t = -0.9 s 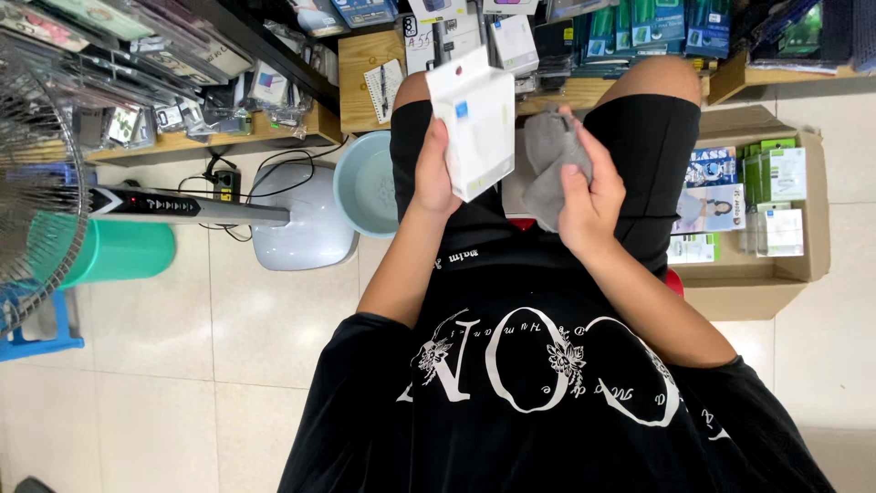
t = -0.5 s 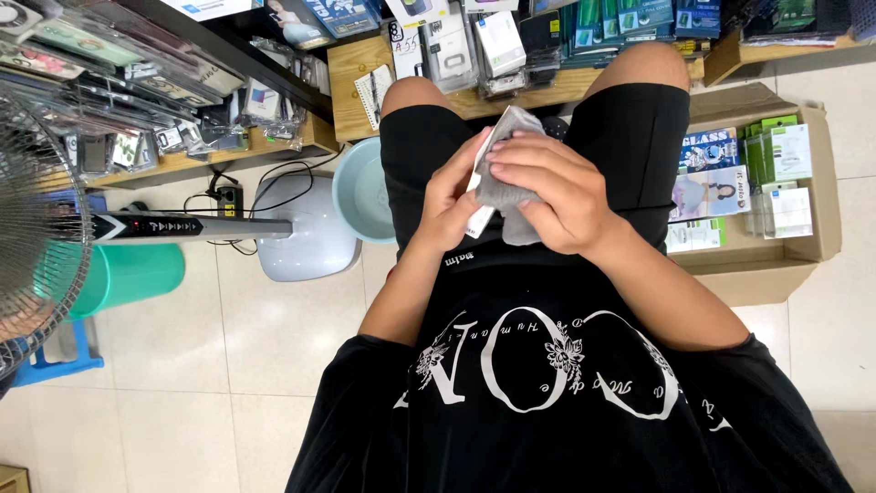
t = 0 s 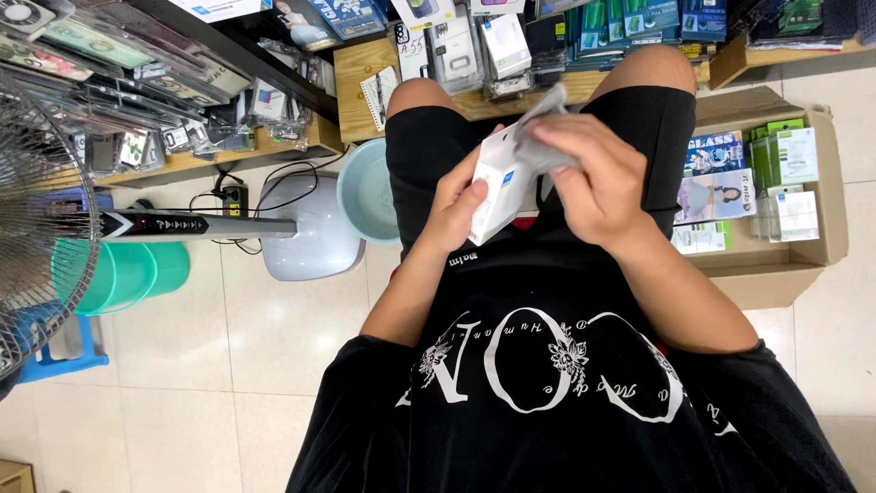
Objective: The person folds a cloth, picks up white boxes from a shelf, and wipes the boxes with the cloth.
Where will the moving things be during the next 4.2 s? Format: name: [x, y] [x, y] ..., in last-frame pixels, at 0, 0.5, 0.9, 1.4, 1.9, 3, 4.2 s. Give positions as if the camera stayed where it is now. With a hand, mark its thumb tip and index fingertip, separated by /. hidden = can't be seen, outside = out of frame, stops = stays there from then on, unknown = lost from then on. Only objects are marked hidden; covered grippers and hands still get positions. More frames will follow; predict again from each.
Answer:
white box with blue logo: [500, 185] [467, 162] [500, 160] [458, 64] [465, 85] [519, 88] [470, 49]
gray cloth: [545, 134] [543, 156] [537, 122] [502, 161] [515, 126] [576, 86] [573, 46]
left hand: [484, 182]/[496, 134] [427, 140]/[478, 110] [469, 141]/[488, 122] [413, 51]/[449, 25] [441, 87]/[441, 69] [500, 62]/[514, 62] [440, 36]/[458, 29]
right hand: [557, 155]/[532, 135] [568, 113]/[554, 105] [546, 118]/[530, 89] [509, 153]/[496, 130] [524, 91]/[516, 78] [604, 61]/[591, 46] [586, 18]/[583, 19]

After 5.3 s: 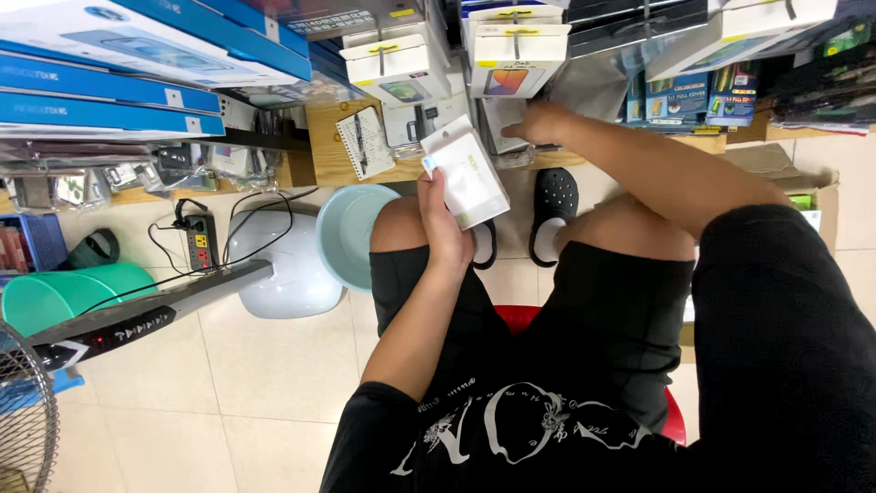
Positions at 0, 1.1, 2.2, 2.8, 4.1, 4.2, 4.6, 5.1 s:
white box with blue logo: [465, 174] [487, 215] [422, 309] [514, 290] [590, 258] [593, 247] [632, 253] [613, 254]
white box with blue logo: [504, 125] [532, 256] [407, 300] [532, 267] [542, 243] [547, 236] [582, 234] [565, 234]
left hand: [435, 172]/[443, 171] [486, 219]/[480, 187] [442, 341]/[396, 285] [539, 301]/[479, 212] [347, 216]/[334, 205] [349, 196]/[338, 189] [333, 139]/[338, 139] [326, 142]/[326, 138]
right hand: [494, 131]/[522, 121] [513, 259]/[527, 223] [429, 328]/[453, 268] [564, 329]/[572, 242] [589, 268]/[587, 226] [596, 260]/[593, 217] [635, 267]/[630, 227] [621, 268]/[610, 227]

